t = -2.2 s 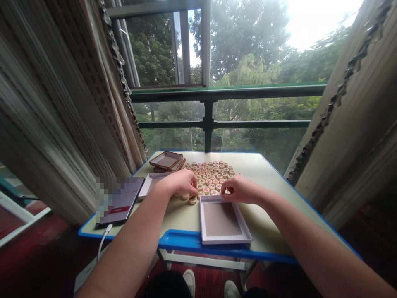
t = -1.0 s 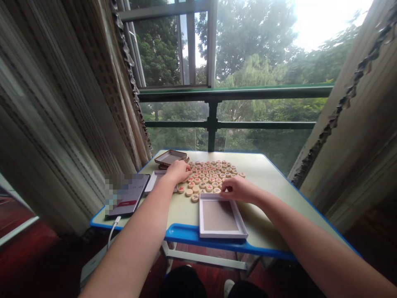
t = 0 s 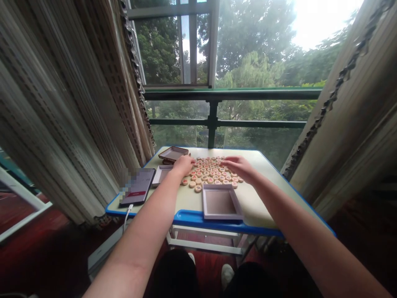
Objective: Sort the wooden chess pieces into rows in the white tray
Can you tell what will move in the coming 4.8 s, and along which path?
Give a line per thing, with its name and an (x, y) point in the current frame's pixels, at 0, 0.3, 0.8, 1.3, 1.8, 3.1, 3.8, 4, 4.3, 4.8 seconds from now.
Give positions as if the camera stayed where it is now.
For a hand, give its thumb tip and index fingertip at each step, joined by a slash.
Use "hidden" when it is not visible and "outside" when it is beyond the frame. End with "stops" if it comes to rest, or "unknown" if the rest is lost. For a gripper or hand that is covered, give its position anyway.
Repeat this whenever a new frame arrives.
round wooden chess piece with red character: hidden (208, 162) (211, 165) (209, 186) (207, 190) stops
left hand: (194, 163)/(195, 163) (210, 162)/(210, 161) (214, 170)/(213, 162) (207, 159)/(207, 160) (205, 176)/(203, 179) (203, 172)/(204, 174) (205, 169)/(207, 170) (204, 169)/(205, 171) (202, 168)/(205, 166) (204, 167)/(208, 163)
right hand: (220, 163)/(220, 168) (213, 166)/(215, 167) (213, 169)/(214, 166) (210, 188)/(209, 185) (208, 192)/(210, 191) (207, 187)/(209, 186) (212, 174)/(216, 180) stops

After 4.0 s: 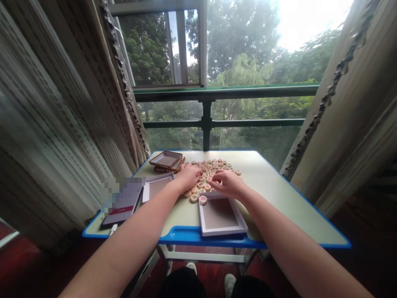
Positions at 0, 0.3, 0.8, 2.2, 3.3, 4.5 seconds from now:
round wooden chess piece with red character: hidden hidden hidden (210, 171) (211, 208) (205, 207)
left hand: (201, 174)/(202, 175) (199, 173)/(202, 170) (201, 172)/(205, 167) (210, 176)/(211, 170) (201, 182)/(198, 184) (204, 190)/(200, 192)
right hand: (209, 181)/(214, 187) (209, 180)/(213, 185) (210, 179)/(214, 184) (210, 175)/(211, 171) (214, 210)/(213, 204) (207, 208)/(209, 202)

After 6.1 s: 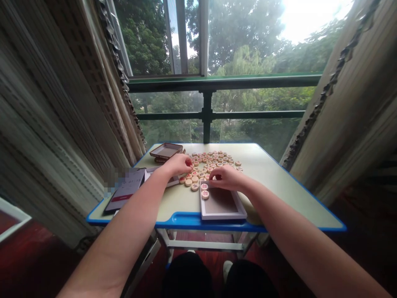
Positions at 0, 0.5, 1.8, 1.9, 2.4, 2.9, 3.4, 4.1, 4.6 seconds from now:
round wooden chess piece with red character: hidden (206, 167) (205, 185) stops
left hand: (192, 170)/(192, 167) (206, 169)/(207, 164) (201, 181)/(201, 181) (201, 181)/(201, 181) (201, 177)/(200, 178) (194, 164)/(193, 164) (190, 167)/(195, 166) (197, 173)/(196, 173) (198, 172)/(198, 169)
right hand: (209, 182)/(211, 182) (209, 173)/(208, 166) (206, 188)/(207, 183) (207, 188)/(207, 183) (207, 187)/(207, 184) (214, 168)/(214, 170) (217, 168)/(216, 169) stops

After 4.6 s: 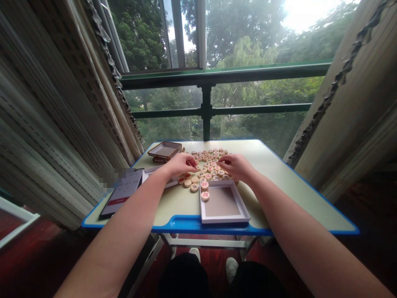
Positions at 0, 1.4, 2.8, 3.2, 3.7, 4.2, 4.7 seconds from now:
round wooden chess piece with red character: (197, 167) (205, 190) stops
left hand: (197, 170)/(197, 167) (194, 154)/(195, 152) (197, 159)/(198, 158) (197, 160)/(199, 159) (194, 161)/(196, 160) (196, 166)/(199, 160) (190, 161)/(196, 159)
right hand: (218, 163)/(217, 165) (206, 193)/(206, 188) (206, 194)/(207, 190) (207, 193)/(207, 194) (207, 188)/(205, 185) (225, 160)/(224, 163) (221, 159)/(219, 162)

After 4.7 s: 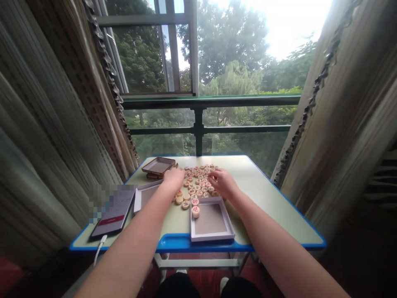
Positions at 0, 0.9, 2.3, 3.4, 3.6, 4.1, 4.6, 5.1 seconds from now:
round wooden chess piece with red character: hidden (201, 178) (201, 223) (195, 225) stops
left hand: (181, 179)/(188, 177) (200, 179)/(199, 170) (198, 172)/(195, 179) (198, 171)/(197, 178) (196, 172)/(196, 179) (193, 173)/(195, 178) (191, 183)/(197, 185) (190, 183)/(198, 185)
right hand: (210, 179)/(208, 181) (204, 182)/(203, 180) (206, 224)/(205, 220) (197, 227)/(204, 223) (197, 219)/(204, 216) (212, 175)/(211, 178) (213, 184)/(215, 186) (211, 183)/(209, 185)

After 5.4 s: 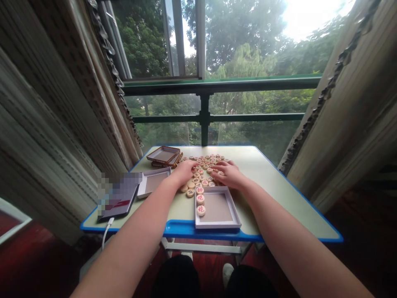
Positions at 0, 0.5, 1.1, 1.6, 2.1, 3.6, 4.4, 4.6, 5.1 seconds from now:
round wooden chess piece: hidden hidden (191, 166) (183, 150) (193, 167) (205, 180) (213, 184) (213, 184) (229, 173)
left hand: (190, 171)/(199, 165) (188, 164)/(187, 159) (190, 168)/(194, 168) (178, 149)/(185, 145) (190, 168)/(195, 167) (202, 181)/(199, 177) (206, 231)/(197, 183) (207, 225)/(197, 182) (211, 226)/(199, 182)
right hand: (212, 172)/(211, 169) (227, 165)/(232, 161) (223, 162)/(224, 160) (222, 163)/(222, 161) (224, 163)/(221, 163) (208, 187)/(206, 178) (213, 185)/(212, 181) (214, 185)/(212, 180) (228, 171)/(227, 169)

